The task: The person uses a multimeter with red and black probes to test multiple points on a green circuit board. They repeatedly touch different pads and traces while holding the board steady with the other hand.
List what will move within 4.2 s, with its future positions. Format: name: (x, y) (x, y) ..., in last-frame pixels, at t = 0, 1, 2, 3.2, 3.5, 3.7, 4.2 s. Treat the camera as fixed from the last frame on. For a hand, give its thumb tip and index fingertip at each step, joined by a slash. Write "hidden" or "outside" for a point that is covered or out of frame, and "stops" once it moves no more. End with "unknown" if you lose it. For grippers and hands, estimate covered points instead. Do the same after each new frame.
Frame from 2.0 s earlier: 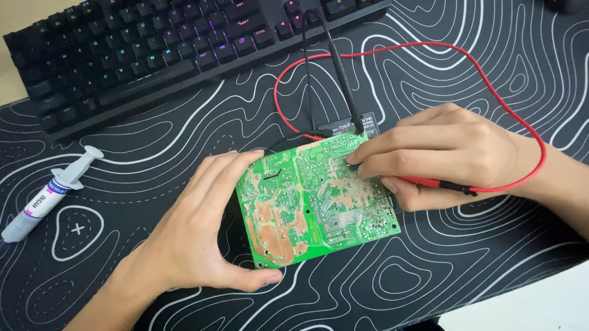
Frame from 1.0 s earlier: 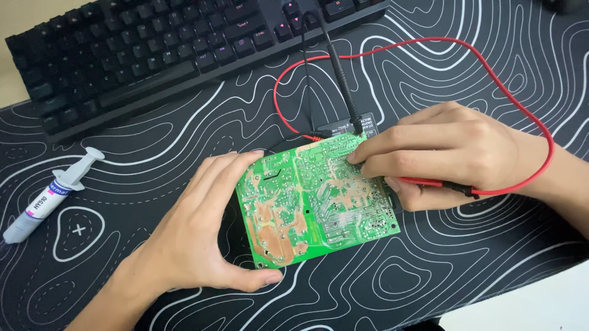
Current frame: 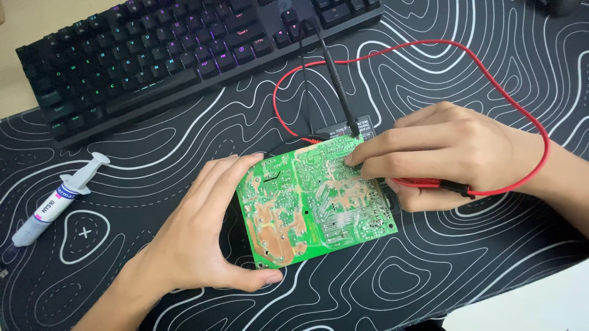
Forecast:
red multimeter probe: (420, 183) (422, 178) (437, 181) (435, 177) (435, 172) stops
green circuit board: (315, 202) (314, 202) (324, 218) stops
left hand: (279, 280)/(260, 156) (279, 280)/(261, 156) (292, 298)/(271, 171) (288, 292)/(269, 167) stops
right hand: (393, 157)/(371, 175) (394, 162)/(367, 177) (411, 168)/(380, 186) (409, 165)/(375, 181) (405, 168)/(376, 179) (398, 174)/(376, 178) (394, 179)/(384, 175)

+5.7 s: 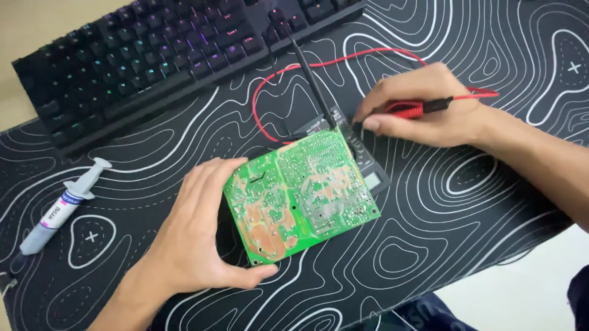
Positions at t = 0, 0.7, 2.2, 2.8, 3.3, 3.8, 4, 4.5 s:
red multimeter probe: (407, 112) (412, 96) (404, 118) stops
left hand: (275, 271)/(244, 161) (285, 284)/(246, 160) (282, 272)/(249, 157) (280, 274)/(247, 160) (282, 274)/(247, 157) (282, 274)/(247, 157) (282, 275)/(248, 157) (279, 271)/(247, 153)
right hand: (366, 127)/(360, 120) (379, 111)/(371, 109) (370, 136)/(358, 132) (369, 137)/(359, 133) (370, 141)/(355, 133) (370, 137)/(355, 130) stops

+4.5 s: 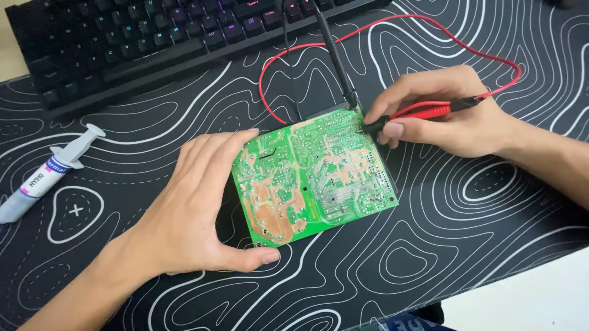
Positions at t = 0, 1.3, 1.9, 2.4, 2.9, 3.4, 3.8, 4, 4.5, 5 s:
red multimeter probe: (422, 113) (417, 121) (415, 130) (413, 128) (409, 113) (420, 105) (400, 132) (391, 141) (392, 140) (387, 143)
right hand: (384, 130)/(371, 120) (377, 137)/(366, 123) (376, 142)/(363, 130) (374, 141)/(360, 127) (400, 116)/(384, 98) (395, 117)/(387, 109) (392, 146)/(384, 124) (384, 157)/(373, 140) stops

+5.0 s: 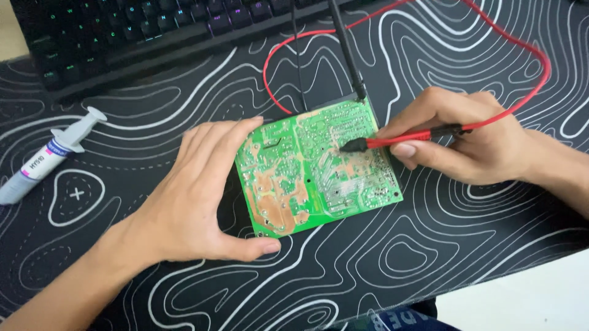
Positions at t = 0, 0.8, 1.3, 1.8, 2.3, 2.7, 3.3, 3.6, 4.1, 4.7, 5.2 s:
red multimeter probe: (400, 138) (401, 141) (401, 139) (404, 139) (393, 140) (394, 140) (393, 137) (390, 141) (383, 140) (392, 138) (389, 137)
right hand: (399, 152)/(386, 129) (400, 156)/(387, 132) (401, 154)/(388, 130) (402, 155)/(384, 133) (402, 153)/(379, 144) (403, 150)/(380, 146) (404, 150)/(380, 144) (394, 153)/(373, 144) (390, 151)/(369, 145) (397, 150)/(376, 142) (395, 146)/(376, 137)

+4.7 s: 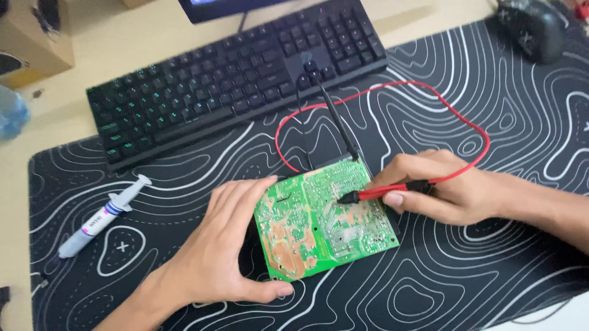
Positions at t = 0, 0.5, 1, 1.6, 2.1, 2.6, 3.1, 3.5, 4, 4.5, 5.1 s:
red multimeter probe: (385, 191) (381, 190) (381, 182) (374, 194) (369, 177) (363, 195) (354, 204) (361, 198) (361, 206) (356, 212) (353, 210)
right hand: (389, 202)/(372, 194) (386, 198)/(371, 191) (386, 188)/(379, 189) (383, 200)/(367, 194) (380, 181)/(357, 172) (362, 187)/(348, 183) (345, 206)/(339, 192) (362, 209)/(348, 191) (354, 198)/(353, 193) (358, 213)/(344, 199) (375, 208)/(343, 199)

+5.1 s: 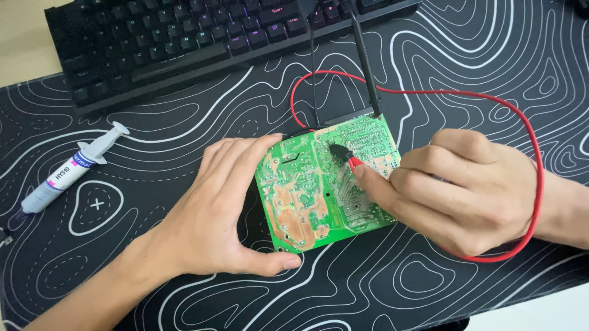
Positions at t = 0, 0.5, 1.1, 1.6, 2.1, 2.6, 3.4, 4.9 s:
red multimeter probe: (375, 181) (385, 168) (380, 177) (385, 158) (382, 130) (390, 142) (389, 151) (385, 147)
left hand: (297, 266)/(280, 139) (298, 267)/(280, 140) (298, 267)/(278, 141) (295, 265)/(279, 142) (295, 266)/(281, 142) (299, 261)/(283, 138) (318, 321)/(262, 235) outside
right hand: (403, 180)/(364, 168) (417, 170)/(372, 155) (410, 170)/(368, 163) (403, 159)/(371, 150) (397, 137)/(369, 121) (397, 157)/(372, 136) (390, 162)/(371, 145) (385, 156)/(372, 141)

